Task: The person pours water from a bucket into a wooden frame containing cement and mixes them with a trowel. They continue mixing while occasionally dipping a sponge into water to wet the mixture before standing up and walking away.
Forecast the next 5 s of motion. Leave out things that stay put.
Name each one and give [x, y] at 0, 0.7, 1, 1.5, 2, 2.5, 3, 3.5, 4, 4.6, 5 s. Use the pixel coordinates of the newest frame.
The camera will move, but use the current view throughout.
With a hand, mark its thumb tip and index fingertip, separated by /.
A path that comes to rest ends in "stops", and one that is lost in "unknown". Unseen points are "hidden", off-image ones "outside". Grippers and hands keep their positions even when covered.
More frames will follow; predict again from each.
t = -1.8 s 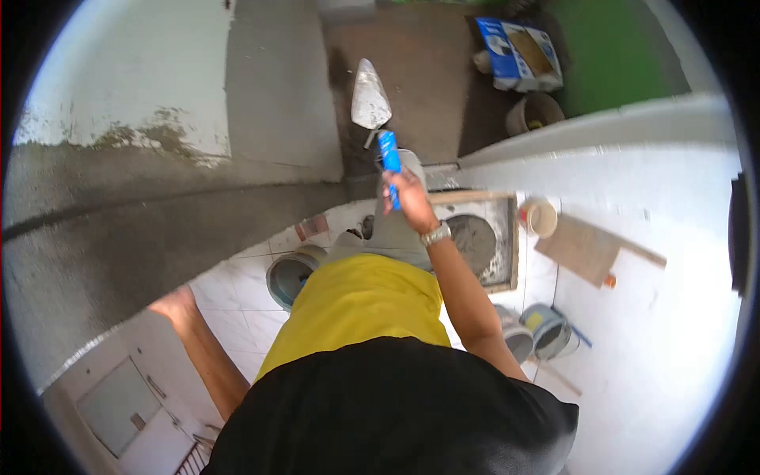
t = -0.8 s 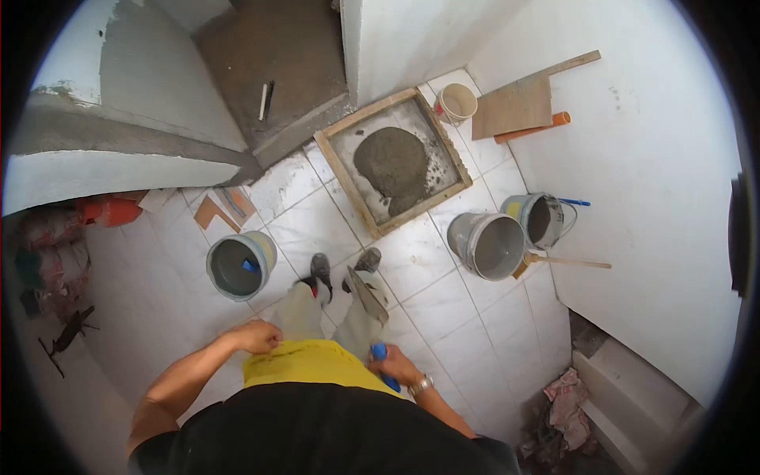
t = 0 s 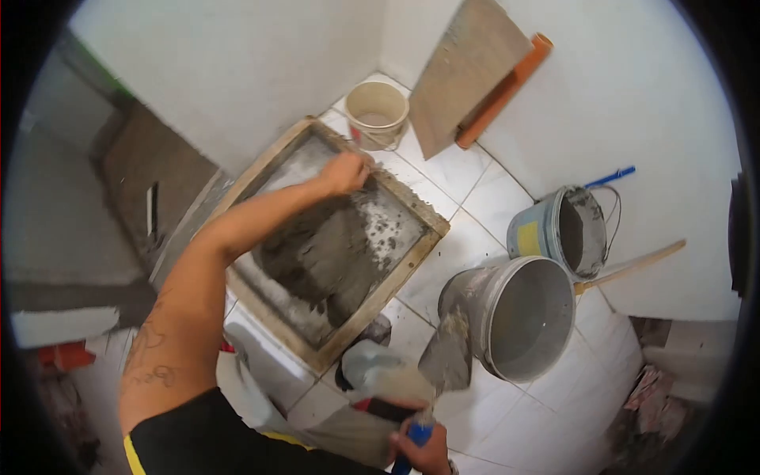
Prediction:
blue-handled trowel: [433, 398] [393, 434] [341, 453] [340, 452] [308, 415] [321, 436] [342, 425] [294, 392] [332, 437] outside outside
small cream bucket: [376, 115] [260, 139] [141, 295] [133, 199] [131, 205] [153, 261] [185, 283] stops
black and white rod tools: [153, 211] [153, 211] [153, 211] [153, 211] [153, 211] [153, 211] [153, 211] [154, 202] [107, 229] [176, 271] [172, 276]
left hand: [363, 170]/[363, 168] [215, 213]/[220, 203] [145, 334]/[142, 326] [111, 248]/[115, 238] [119, 246]/[124, 235] [146, 296]/[142, 287] [151, 280]/[152, 275] [159, 219]/[155, 220] [118, 233]/[115, 228] [181, 272]/[178, 268] [185, 313]/[188, 317]
right hand: [392, 436]/[402, 434] [344, 453]/[355, 450] [317, 456]/[330, 454] [317, 451]/[327, 450] [289, 421]/[307, 422] [300, 437]/[320, 437] [321, 435]/[332, 438] [269, 402]/[300, 400] [312, 439]/[331, 441] [312, 472]/[323, 468] outside/[316, 471]

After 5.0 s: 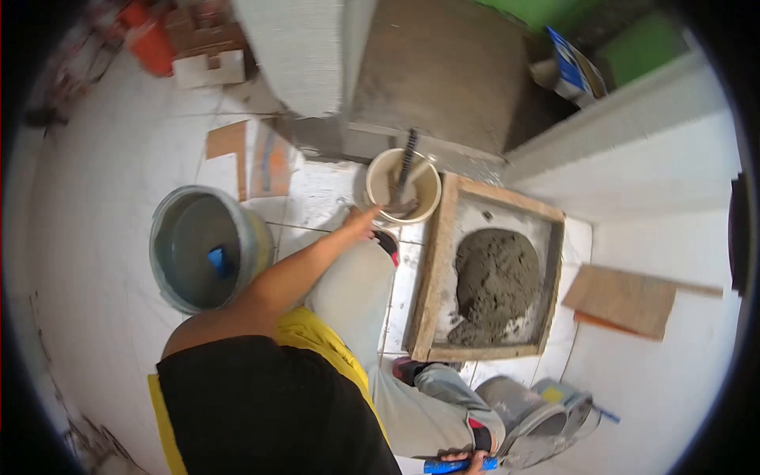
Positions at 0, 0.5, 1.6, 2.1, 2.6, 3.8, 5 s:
blue-handled trowel: [505, 458] [505, 459] [523, 435] hidden hidden [517, 452] [499, 457]
small cream bucket: [403, 185] [413, 175] [392, 62] stops
black and white rod tools: [406, 170] [425, 156] [386, 28] stops
L-shaped plywood piece: [229, 146] [229, 146] [229, 146] [229, 146] [226, 138] [422, 34] [369, 50]
left hand: [379, 206]/[362, 203] [390, 192]/[390, 195] [404, 169]/[406, 175] [237, 192]/[234, 192] [237, 164]/[230, 163] [418, 11]/[410, 8] [281, 172]/[276, 168]
right hand: [486, 452]/[473, 449] [483, 453]/[471, 450] [491, 436]/[476, 437] [490, 448]/[485, 434] [491, 442]/[480, 439] [488, 450]/[478, 450] [481, 455]/[473, 457]

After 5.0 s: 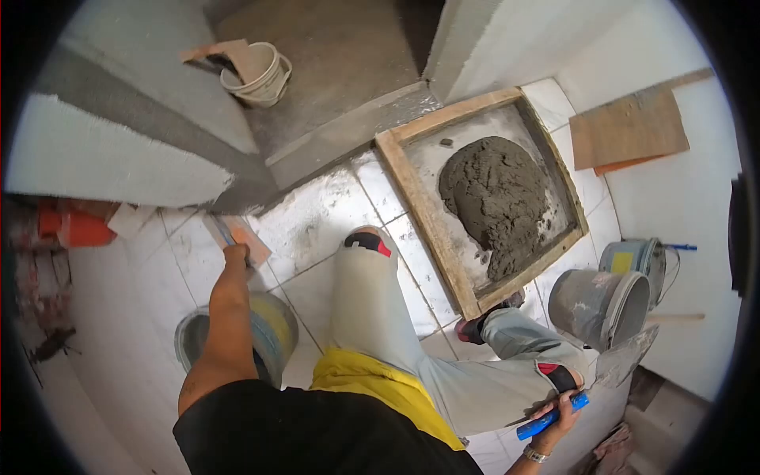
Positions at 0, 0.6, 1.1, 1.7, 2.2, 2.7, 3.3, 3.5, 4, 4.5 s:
blue-handled trowel: [591, 386] [592, 384] [615, 354] [610, 350] [589, 267] [593, 265] [595, 267] [593, 265] [589, 266] [572, 272]
wooden plastering float: [237, 241] [330, 199] [270, 57] [254, 67] stops
large blue-grey water bucket: [237, 340] [237, 340] [237, 340] [237, 340] [237, 340] [240, 346] [243, 323] [240, 310] [231, 315] [237, 293]
left hand: [246, 240]/[241, 239] [316, 197]/[318, 191] [262, 61]/[254, 57] [293, 82]/[274, 76] [235, 330]/[211, 325] [263, 328]/[258, 328] [255, 281]/[249, 287] [247, 258]/[243, 265] [201, 270]/[203, 270] [202, 331]/[192, 322]
right hand: [571, 394]/[565, 397] [567, 391]/[559, 395] [574, 376]/[563, 380] [575, 368]/[562, 373] [577, 282]/[574, 273] [579, 288]/[578, 280] [574, 295]/[576, 284] [572, 289]/[573, 279] [568, 288]/[571, 278] [555, 291]/[557, 283]

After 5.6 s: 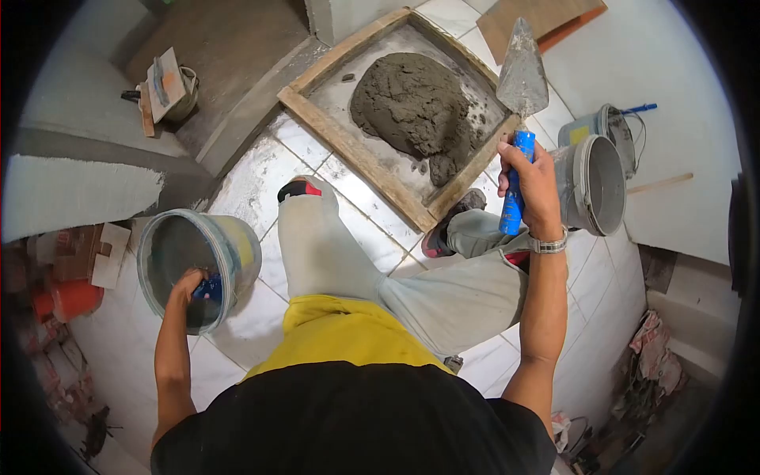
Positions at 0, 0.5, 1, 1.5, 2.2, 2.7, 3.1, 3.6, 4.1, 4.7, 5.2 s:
blue-handled trowel: [522, 125] [547, 133] [570, 147] [464, 139] [452, 144] [436, 144] [473, 103] [439, 124] [458, 140] [418, 123] [452, 81]
blue sponge: [208, 287] [158, 218] [427, 65] [250, 105] [217, 197] [220, 198] [222, 189] stops
left hand: [206, 275]/[210, 274] [134, 224]/[160, 183] [431, 75]/[420, 72] [263, 112]/[248, 84] [230, 204]/[215, 179] [229, 206]/[216, 185] [228, 196]/[216, 176] stops
right hand: [502, 145]/[503, 146] [552, 141]/[530, 145] [558, 151]/[549, 151] [462, 150]/[465, 156] [446, 171]/[454, 172] [441, 163]/[439, 156] [478, 126]/[485, 128] [435, 153]/[443, 153] [466, 160]/[467, 150] [425, 144]/[430, 132] [461, 99]/[466, 96]

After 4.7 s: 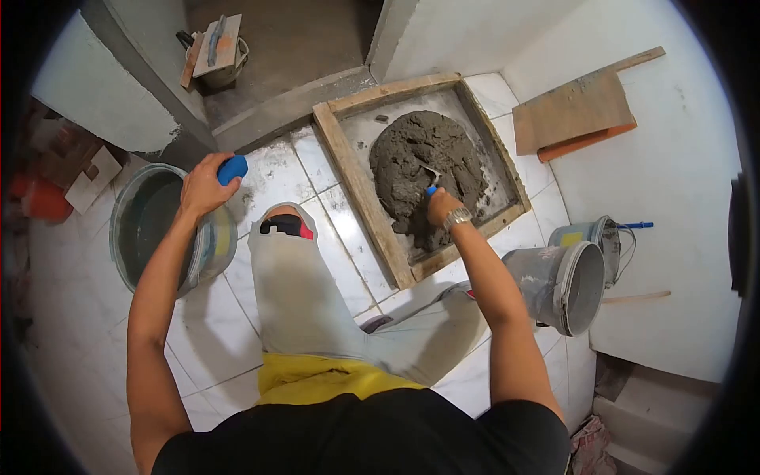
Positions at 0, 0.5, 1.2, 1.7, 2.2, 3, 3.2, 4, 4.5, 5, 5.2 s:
blue-handled trowel: [432, 183] [475, 155] [448, 200] [401, 219] [425, 180] [444, 212] [445, 213] [467, 232] [442, 186] [454, 193] [451, 178]
blue sponge: [232, 169] [234, 169] [233, 169] [232, 175] [172, 174] [139, 210] [246, 145] [366, 92] [212, 150] stops
left hand: [234, 179]/[230, 155] [236, 178]/[233, 153] [235, 179]/[232, 155] [231, 187]/[230, 160] [173, 174]/[164, 161] [127, 195]/[146, 190] [241, 121]/[262, 134] [374, 107]/[371, 79] [217, 155]/[208, 141] stops
right hand: [432, 205]/[439, 195] [477, 174]/[482, 173] [443, 214]/[450, 219] [396, 230]/[404, 237] [416, 193]/[426, 206] [441, 222]/[443, 233] [438, 224]/[440, 230] [453, 245]/[451, 258] [436, 200]/[443, 206] [445, 204]/[458, 210] [443, 195]/[457, 199]

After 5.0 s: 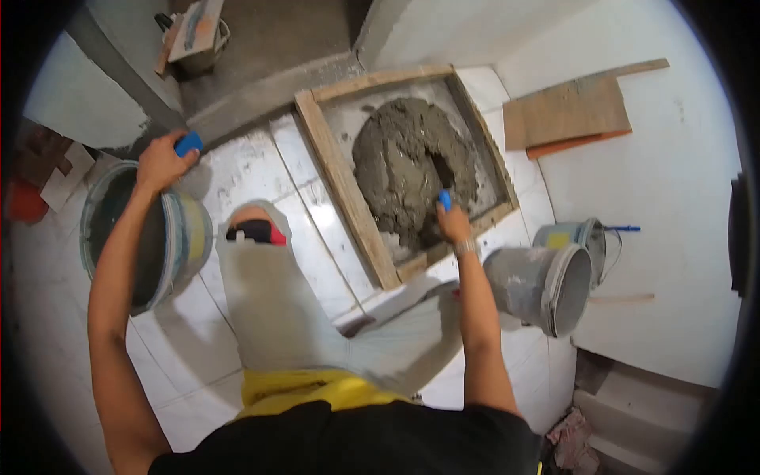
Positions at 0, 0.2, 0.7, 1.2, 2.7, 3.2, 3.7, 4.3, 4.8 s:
blue-handled trowel: [444, 191] [442, 176] [377, 185] [395, 166] [427, 232] [405, 204] [400, 252] [476, 174] [430, 171]
right hand: [435, 203]/[447, 209] [434, 194]/[447, 198] [368, 202]/[382, 209] [389, 185]/[404, 195] [420, 253]/[431, 261] [402, 216]/[415, 217] [403, 265]/[415, 268] [467, 195]/[476, 201] [424, 193]/[428, 189]

